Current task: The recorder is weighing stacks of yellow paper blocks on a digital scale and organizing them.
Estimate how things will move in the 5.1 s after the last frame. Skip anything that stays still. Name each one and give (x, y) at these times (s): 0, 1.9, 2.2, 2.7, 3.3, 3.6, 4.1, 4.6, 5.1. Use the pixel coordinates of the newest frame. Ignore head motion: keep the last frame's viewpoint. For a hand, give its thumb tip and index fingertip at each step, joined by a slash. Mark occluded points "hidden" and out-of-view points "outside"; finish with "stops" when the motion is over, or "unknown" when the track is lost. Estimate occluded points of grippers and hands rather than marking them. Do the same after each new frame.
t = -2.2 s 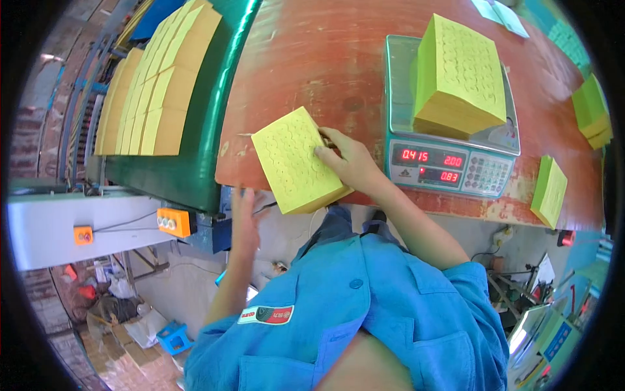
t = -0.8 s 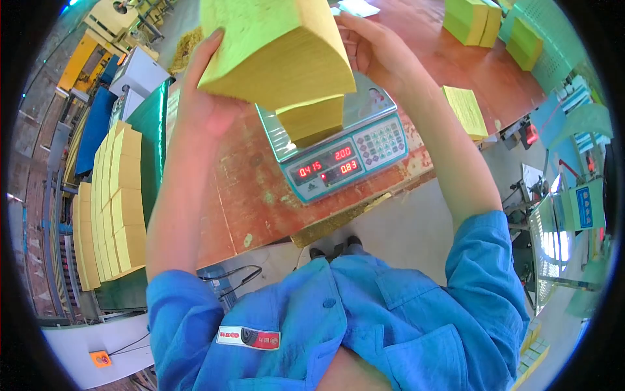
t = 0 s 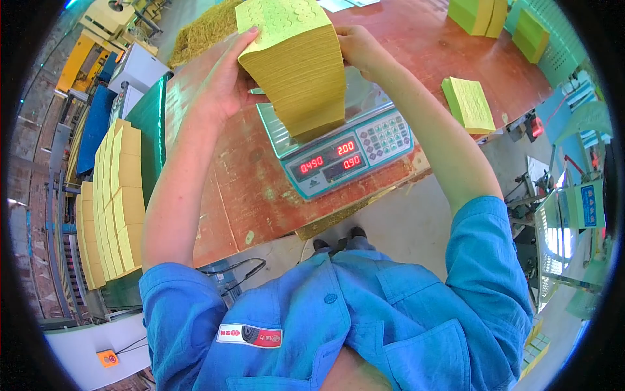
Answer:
thick yellow paper stack: (291, 54) (305, 37) stops
left hand: (255, 28)/(269, 43) (178, 314)/(176, 307) (172, 328)/(169, 320) (187, 326)/(177, 322) (191, 325)/(182, 320) (189, 324)/(181, 319) (190, 326)/(183, 321) (188, 327)/(181, 321) (185, 328)/(180, 322)
right hand: (326, 41)/(316, 43) (234, 240)/(230, 237) (241, 227)/(236, 227) (243, 231)/(236, 231) (245, 226)/(240, 227) (244, 222)/(240, 224) (239, 231)/(235, 230) (264, 249)/(259, 250) (277, 244)/(270, 242)

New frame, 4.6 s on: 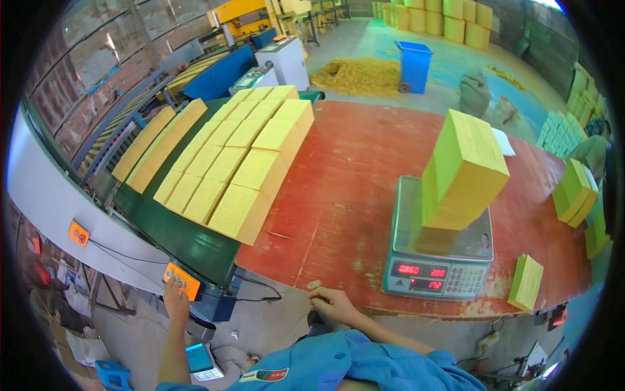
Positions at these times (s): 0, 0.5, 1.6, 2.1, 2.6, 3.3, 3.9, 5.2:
thin bundle of yellow sheets: hidden hidden hidden hidden (306, 229) (305, 258) (332, 272) (481, 138)
left hand: (182, 294)/(181, 286) (177, 292)/(178, 285) (177, 285)/(178, 280) (238, 278)/(240, 257) (295, 253)/(294, 244) (275, 277)/(272, 264) (309, 283)/(317, 271) (450, 123)/(444, 127)
right hand: (315, 301)/(310, 298) (330, 305)/(326, 299) (336, 295)/(333, 292) (329, 305)/(325, 302) (338, 321)/(335, 316) (318, 275)/(319, 267) (357, 299)/(358, 287) (496, 147)/(489, 141)

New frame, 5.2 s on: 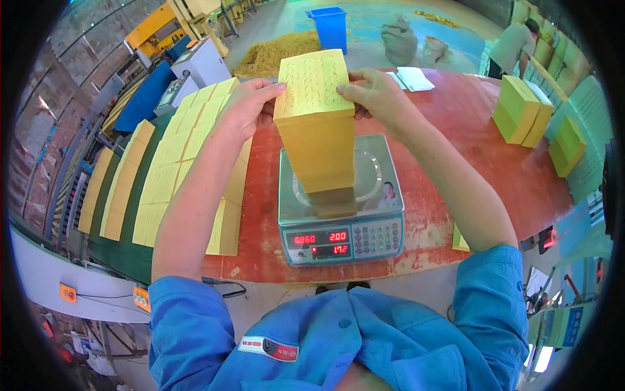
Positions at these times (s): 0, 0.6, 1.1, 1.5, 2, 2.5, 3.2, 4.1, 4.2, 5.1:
few embossed yellow sheets: hidden hidden hidden hidden hidden (317, 77) (282, 198) (215, 225) (210, 224) hidden
left hand: (284, 85)/(283, 91) (251, 101)/(253, 98) (198, 180)/(202, 177) (205, 172)/(213, 168) (298, 121)/(306, 103) (297, 103)/(300, 99) (256, 234)/(233, 209) (200, 244)/(194, 231) (208, 254)/(202, 239) (247, 87)/(268, 96)
right hand: (338, 88)/(341, 84) (362, 81)/(361, 94) (398, 105)/(392, 111) (391, 109)/(384, 113) (394, 136)/(384, 135) (399, 146)/(389, 145) (310, 217)/(301, 190) (225, 235)/(233, 240) (219, 238)/(229, 240) (382, 108)/(371, 111)

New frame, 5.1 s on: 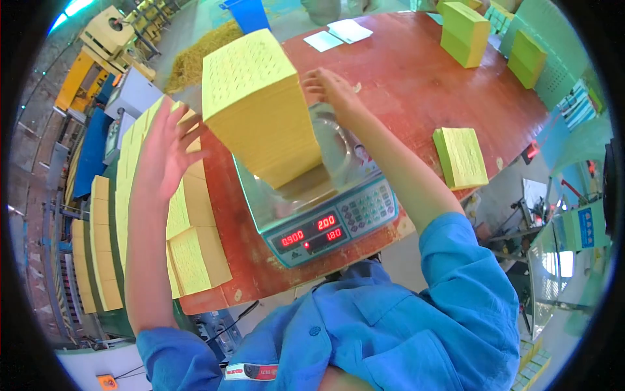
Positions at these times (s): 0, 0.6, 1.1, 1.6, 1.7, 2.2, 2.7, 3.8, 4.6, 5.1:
thick yellow paper stack: (256, 98) (243, 159) (234, 157) (327, 104) (387, 79) (482, 67) (504, 49) (515, 58) stops
thick yellow paper stack: (285, 159) (296, 185) (284, 191) (383, 153) (422, 127) (489, 104) (502, 79) hidden hidden hidden
thin bundle of yellow sheets: (246, 70) (225, 139) (210, 132) (352, 45) (420, 30) (489, 50) (509, 38) hidden hidden hidden
yellow paper block: (197, 261) (197, 261) (197, 261) (197, 261) (197, 261) (197, 261) (197, 261) (197, 261) (201, 267) (233, 300)
left hand: (161, 104)/(190, 104) (190, 138)/(203, 145) (189, 139)/(212, 141) (305, 89)/(314, 91) (368, 83)/(367, 82) (490, 54)/(485, 61) (509, 37)/(496, 43) (285, 255)/(278, 252) (216, 264)/(187, 257) (239, 315)/(211, 295)
right hand: (320, 70)/(308, 77) (330, 144)/(321, 148) (312, 209)/(303, 215) (422, 158)/(403, 160) (464, 126)/(447, 126) (507, 91)/(497, 94) (522, 115)/(523, 110) (493, 116)/(487, 110) (325, 311)/(318, 311) (262, 323)/(255, 308)

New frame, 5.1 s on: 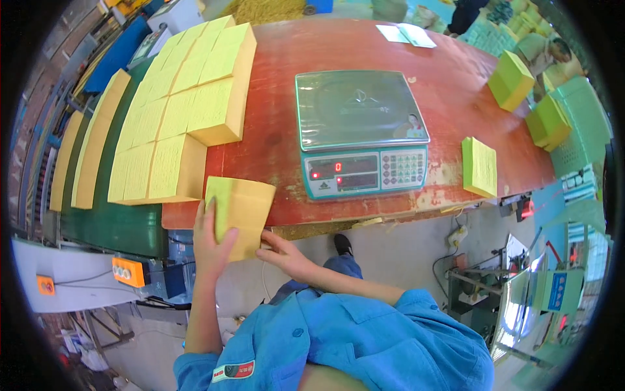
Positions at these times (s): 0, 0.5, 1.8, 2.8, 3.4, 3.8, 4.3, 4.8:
yellow paper block: (239, 215) (365, 86) (377, 108) stops
yellow paper block: (217, 110) (217, 110) (245, 189) (243, 233) (375, 47) (376, 54) (386, 79) (386, 79)
left hand: (238, 234)/(214, 204) (305, 98)/(350, 89) (231, 221)/(233, 184) (213, 250)/(223, 233) (351, 4)/(346, 15) (358, 17)/(350, 29) (337, 36)/(344, 42) (222, 119)/(217, 110)
right hand: (259, 253)/(253, 237) (366, 131)/(385, 81) (255, 173)/(255, 143) (296, 223)/(301, 204) (410, 47)/(395, 54) (402, 60)/(391, 67) (424, 57)/(408, 57) (457, 102)/(444, 99)

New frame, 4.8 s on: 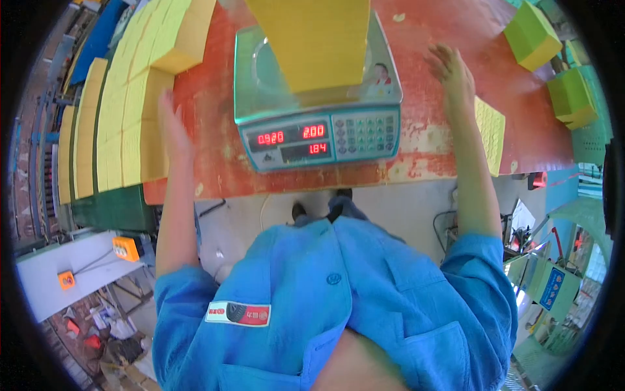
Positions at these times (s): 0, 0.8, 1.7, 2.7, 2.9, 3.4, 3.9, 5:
yellow paper block: (178, 44) (178, 44) (206, 53) (201, 124) (201, 121) (208, 128) stops
thin bundle of yellow sheets: hidden hidden hidden hidden hidden (186, 119) (188, 118) outside
left hand: (165, 101)/(165, 89) (193, 172)/(180, 161) (205, 39)/(194, 34) (200, 163)/(191, 146) (199, 159)/(191, 144) (196, 155)/(194, 145) (197, 163)/(186, 146) outside
right hand: (454, 51)/(439, 46) (433, 115)/(428, 106) (426, 139)/(430, 133) (422, 129)/(421, 120) (426, 130)/(425, 120) (307, 161)/(294, 150) (208, 125)/(217, 117) outside

